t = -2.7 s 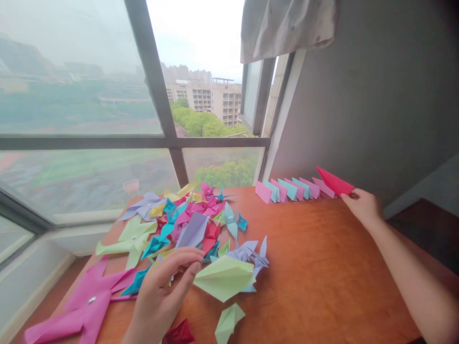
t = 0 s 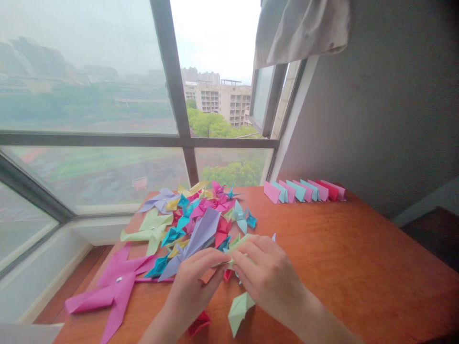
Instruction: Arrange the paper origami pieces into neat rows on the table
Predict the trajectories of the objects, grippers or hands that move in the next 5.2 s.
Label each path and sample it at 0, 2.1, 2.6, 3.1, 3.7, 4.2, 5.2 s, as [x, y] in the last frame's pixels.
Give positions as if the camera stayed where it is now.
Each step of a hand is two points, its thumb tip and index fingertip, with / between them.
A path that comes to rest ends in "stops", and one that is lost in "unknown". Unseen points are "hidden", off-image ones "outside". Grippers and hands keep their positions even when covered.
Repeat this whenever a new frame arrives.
light green paper airplane: [231, 263] [349, 189] stops
lavender paper airplane: [204, 232] [204, 232] [204, 232] [204, 232] [206, 229] [234, 244] [232, 245]
right hand: [237, 264]/[233, 266] [355, 202]/[354, 202] [352, 200]/[353, 202] unknown

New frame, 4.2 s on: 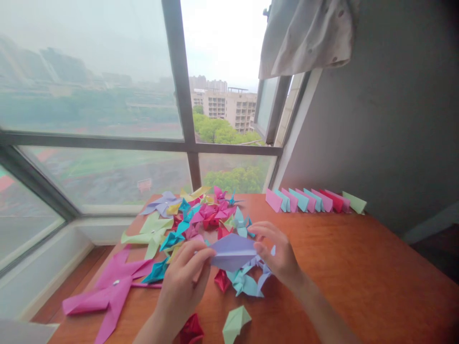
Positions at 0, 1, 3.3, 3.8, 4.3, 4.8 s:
lavender paper airplane: [232, 252] [230, 253] hidden [354, 204] stops
lavender paper crane: [266, 269] [266, 269] [266, 269] [266, 269] [266, 269] [251, 262]
right hand: [255, 244]/[249, 235] [246, 254]/[237, 256] unknown

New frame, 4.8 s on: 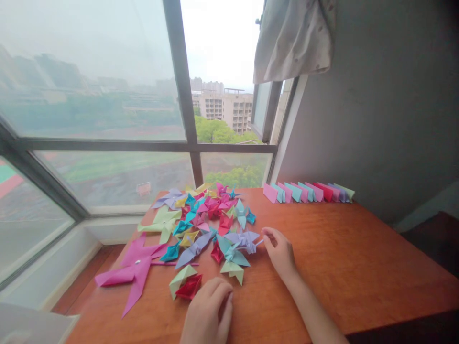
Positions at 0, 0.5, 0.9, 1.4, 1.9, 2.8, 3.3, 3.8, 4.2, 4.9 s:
lavender paper crane: [250, 244] [252, 246] [252, 249] [250, 248] [256, 222] [248, 222] [258, 244] [255, 238] [248, 230] [284, 206]
left hand: [229, 296]/[235, 300] [232, 300]/[240, 300] [233, 302]/[241, 303] [233, 301]/[241, 303] [236, 286]/[242, 288] [245, 235]/[245, 244] [250, 246]/[249, 254] [248, 241]/[244, 251] [245, 235]/[243, 243] [249, 238]/[248, 252]
right hand: [265, 236]/[261, 232] [265, 240]/[262, 233] [263, 236]/[258, 239] [257, 243]/[254, 239] [268, 238]/[263, 229] [275, 234]/[264, 230] [265, 242]/[262, 233] [276, 229]/[274, 228] [260, 246]/[259, 244] [289, 215]/[289, 218]

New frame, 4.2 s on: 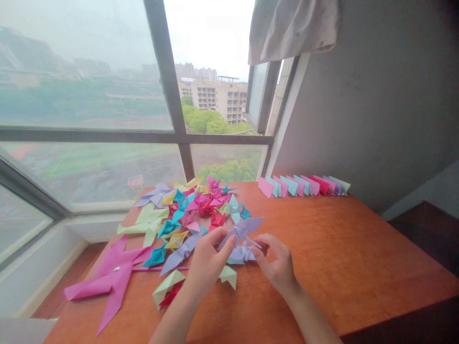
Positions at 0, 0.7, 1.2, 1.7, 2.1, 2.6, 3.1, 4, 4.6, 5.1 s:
lavender paper crane: [241, 232] [280, 202] [277, 202] stops
lavender paper crane: [242, 254] [242, 254] [242, 254] [242, 254] [242, 254] [242, 254] [242, 254] [246, 251] [253, 245] [254, 250]
left hand: [238, 238]/[236, 246] [242, 242]/[242, 256] [245, 246]/[246, 259] [246, 247]/[247, 259] [246, 246]/[246, 258] [243, 244]/[244, 256] [245, 245]/[246, 256] [235, 246]/[240, 241] [243, 247]/[246, 241] [246, 251]/[245, 261]
right hand: [254, 248]/[254, 245] [285, 211]/[285, 214] [283, 208]/[283, 211] [282, 208]/[283, 210] [282, 208]/[282, 209] [282, 208]/[282, 209] [281, 208]/[280, 208] [257, 251]/[249, 245] [266, 248]/[260, 235] [267, 244]/[268, 252]

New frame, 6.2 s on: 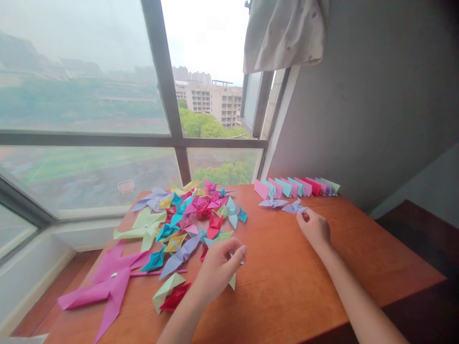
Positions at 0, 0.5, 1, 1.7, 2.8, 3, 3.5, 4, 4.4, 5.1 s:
lavender paper crane: [295, 207] [294, 207] [288, 202] [287, 201] [293, 204] stops
light blue paper crane: [224, 255] [224, 255] [224, 255] [224, 255] [224, 255] [224, 255] [222, 263] [242, 262] [249, 286] [256, 306]
left hand: [247, 248]/[246, 262] [247, 250]/[247, 263] [248, 250]/[248, 262] [248, 251]/[248, 262] [205, 271]/[207, 268] [220, 310]/[227, 309] [236, 310]/[244, 307] [235, 299]/[236, 279] [246, 295]/[244, 307] [249, 306]/[248, 319]
right hand: [298, 214]/[299, 219] [298, 211]/[300, 215] [294, 206]/[295, 208] [289, 202]/[294, 205] [261, 238]/[262, 250] [241, 252]/[236, 246] [232, 258]/[226, 246] [254, 258]/[250, 259] [264, 309]/[257, 304] [269, 286]/[264, 279]

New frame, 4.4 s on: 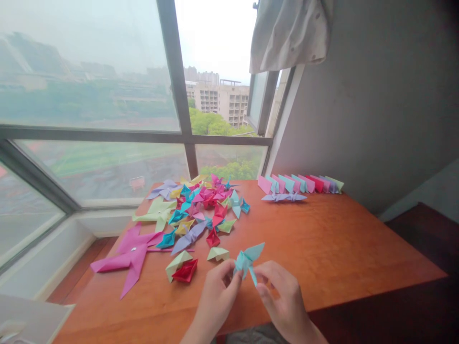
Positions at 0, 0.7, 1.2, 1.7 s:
light blue paper crane: [247, 260] [252, 275] [246, 256] [249, 255]
left hand: [245, 270]/[243, 281] [247, 277]/[246, 289] [237, 264]/[236, 276] [242, 271]/[243, 281]
right hand: [260, 281]/[254, 277] [265, 263]/[262, 259] [276, 251]/[275, 250] [260, 263]/[259, 267]

